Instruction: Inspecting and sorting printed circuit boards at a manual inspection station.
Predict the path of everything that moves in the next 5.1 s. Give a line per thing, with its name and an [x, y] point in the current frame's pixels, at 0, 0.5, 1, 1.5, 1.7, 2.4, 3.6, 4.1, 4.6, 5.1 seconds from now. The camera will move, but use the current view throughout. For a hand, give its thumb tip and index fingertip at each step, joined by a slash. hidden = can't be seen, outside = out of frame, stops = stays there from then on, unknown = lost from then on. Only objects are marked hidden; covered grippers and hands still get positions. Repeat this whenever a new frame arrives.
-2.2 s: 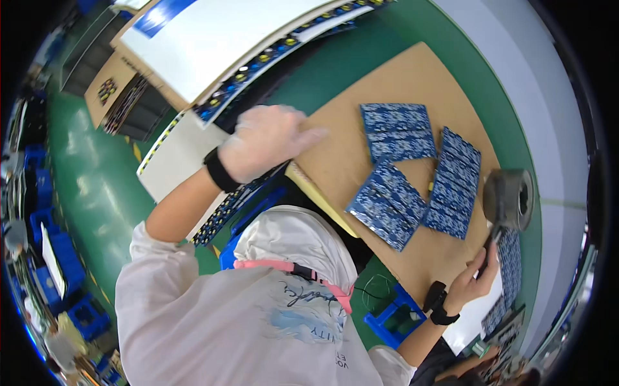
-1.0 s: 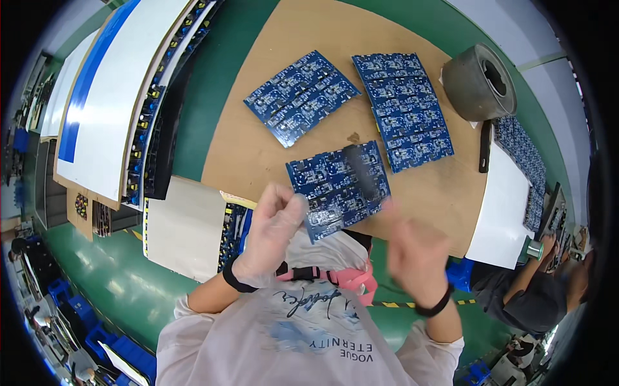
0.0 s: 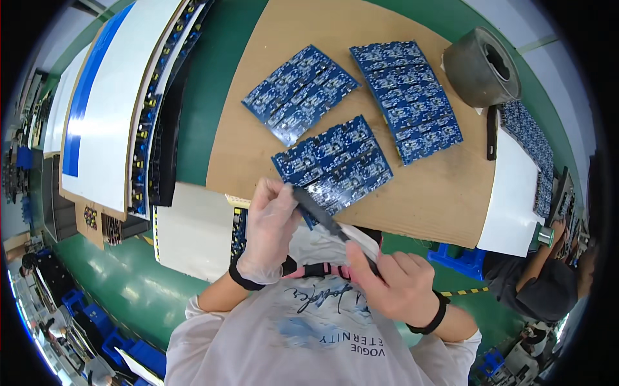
blue circuit board panel with yellow transformers: [333, 169] [334, 161] [331, 157] [334, 155] [334, 155] [368, 154] [365, 149] stops
black cleaning brush: [334, 229] [394, 182] [398, 159] [322, 167] [388, 125] [486, 175] [467, 178] stops
yellow sticker sheet: [237, 202] [237, 202] [237, 202] [237, 202] [237, 202] [237, 202] [242, 205] [250, 201] [229, 198] [229, 196]
left hand: [289, 186]/[287, 193] [295, 180]/[294, 188] [291, 182]/[288, 184] [290, 179]/[288, 182] [291, 179]/[289, 182] [335, 188]/[333, 189] [241, 208]/[250, 197] [241, 196]/[251, 193] [211, 197]/[230, 188] [204, 200]/[223, 189]
right hand: [383, 259]/[361, 238] [415, 231]/[400, 210] [430, 207]/[420, 179] [384, 205]/[361, 177] [409, 174]/[393, 143] [488, 207]/[494, 191] [293, 194]/[275, 186] [292, 200]/[278, 191] [252, 203]/[245, 198] [250, 194]/[240, 192]

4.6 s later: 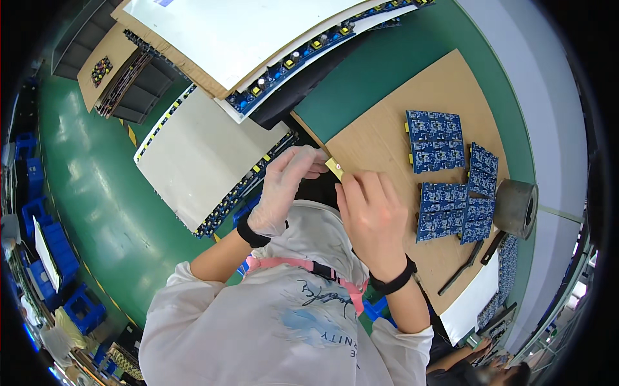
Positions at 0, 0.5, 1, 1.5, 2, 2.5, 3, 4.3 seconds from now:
blue circuit board panel with yellow transformers: [442, 210] [442, 210] [442, 210] [442, 210] [442, 210] [442, 210] [441, 211] [507, 176]
yellow sticker sheet: [337, 170] [332, 167] [344, 181] [377, 215] [377, 215] [377, 215] [377, 215] hidden
small round sticker: hidden hidden [356, 182] [374, 175] [398, 166] [455, 159] stops
left hand: [308, 153]/[323, 156] [299, 149]/[316, 153] [304, 160]/[316, 159] [412, 167]/[390, 163] [444, 98]/[436, 94] [474, 89]/[450, 83] [428, 197]/[400, 208] [522, 141]/[522, 162]
right hand: [348, 188]/[351, 181] [346, 178]/[346, 172] [361, 187]/[363, 179] [386, 247]/[390, 244] [391, 188]/[402, 177] [429, 242]/[437, 230] [449, 239]/[457, 226] [516, 216]/[518, 195]

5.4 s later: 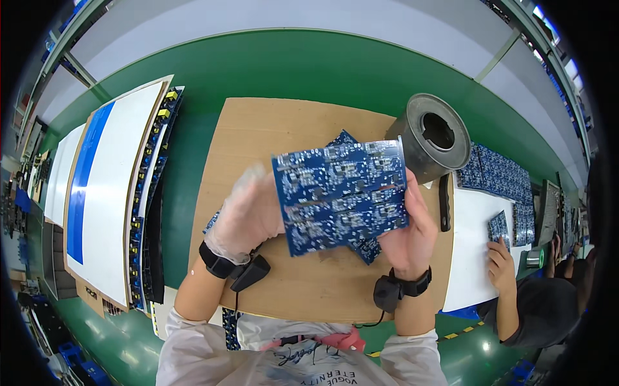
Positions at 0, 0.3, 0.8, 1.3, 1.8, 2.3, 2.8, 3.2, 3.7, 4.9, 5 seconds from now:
blue circuit board panel with yellow transformers: [340, 196] [333, 194] [336, 191] [338, 188] [329, 178] [347, 187] [335, 183] [342, 186] [353, 179] [345, 188] [344, 189]
right hand: [411, 191]/[391, 159] [409, 199]/[386, 162] [406, 196]/[385, 168] [410, 196]/[385, 165] [394, 201]/[385, 160] [393, 185]/[386, 162] [374, 198]/[382, 162] [377, 195]/[376, 173] [393, 202]/[397, 175] [401, 180]/[380, 161] [400, 180]/[378, 161]

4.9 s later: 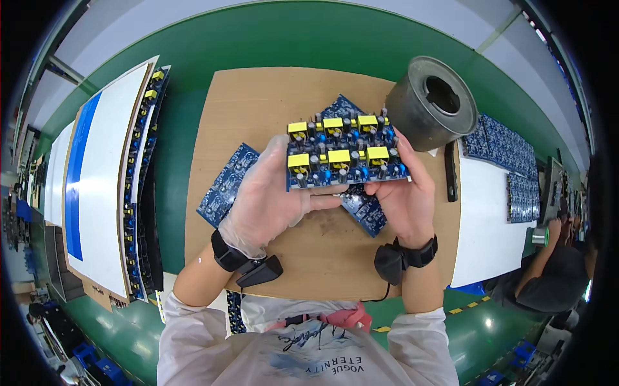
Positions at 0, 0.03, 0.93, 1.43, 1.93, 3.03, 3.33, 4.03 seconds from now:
blue circuit board panel with yellow transformers: [345, 152] [344, 154] [356, 154] [336, 144] [339, 147] [335, 146] [330, 143] [322, 147]
left hand: [281, 135]/[320, 131] [281, 135]/[320, 131] [334, 177]/[324, 147] [273, 126]/[313, 124] [256, 134]/[310, 127] [251, 135]/[315, 126] [245, 131]/[314, 123] [232, 132]/[304, 125]
right hand: [406, 143]/[381, 123] [404, 143]/[380, 124] [405, 141]/[394, 123] [407, 140]/[380, 121] [421, 146]/[388, 123] [409, 141]/[367, 136] [407, 142]/[373, 126] [401, 152]/[379, 122]

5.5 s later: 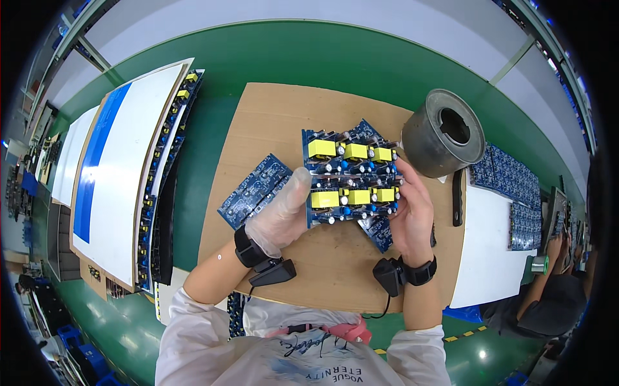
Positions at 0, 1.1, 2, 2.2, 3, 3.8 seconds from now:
blue circuit board panel with yellow transformers: [352, 176] [357, 179] [341, 232] [366, 221] [361, 167] [359, 170]
left hand: [298, 167]/[348, 159] [284, 154]/[343, 151] [300, 156]/[343, 169] [312, 153]/[362, 175] [302, 152]/[338, 147] [303, 148]/[327, 137]
right hand: [402, 181]/[390, 157] [412, 176]/[393, 157] [401, 184]/[368, 166] [404, 179]/[382, 155] [426, 178]/[408, 163] outside

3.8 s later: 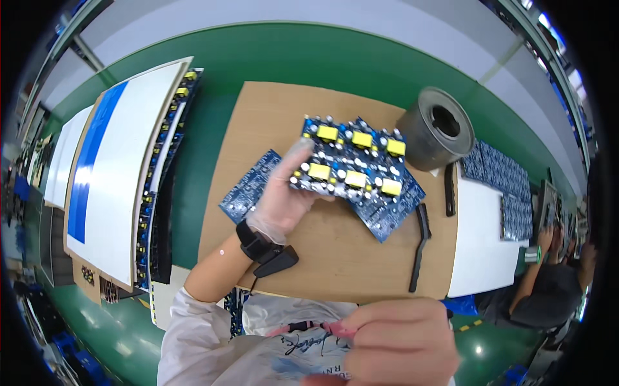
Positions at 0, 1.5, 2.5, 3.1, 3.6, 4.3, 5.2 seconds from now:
blue circuit board panel with yellow transformers: [350, 161] [335, 164] [345, 169] [347, 167] [350, 165] [353, 178] [345, 177]
left hand: [297, 141]/[319, 131] [279, 139]/[307, 134] [277, 145]/[317, 135] [271, 144]/[319, 133] [273, 142]/[331, 133] [285, 155]/[332, 138] [268, 153]/[323, 144]
right hand: outside/[334, 370] [406, 152]/[386, 132] [412, 157]/[387, 146] [409, 155]/[384, 147] [410, 156]/[386, 148] [421, 162]/[388, 141] [417, 163]/[387, 134]

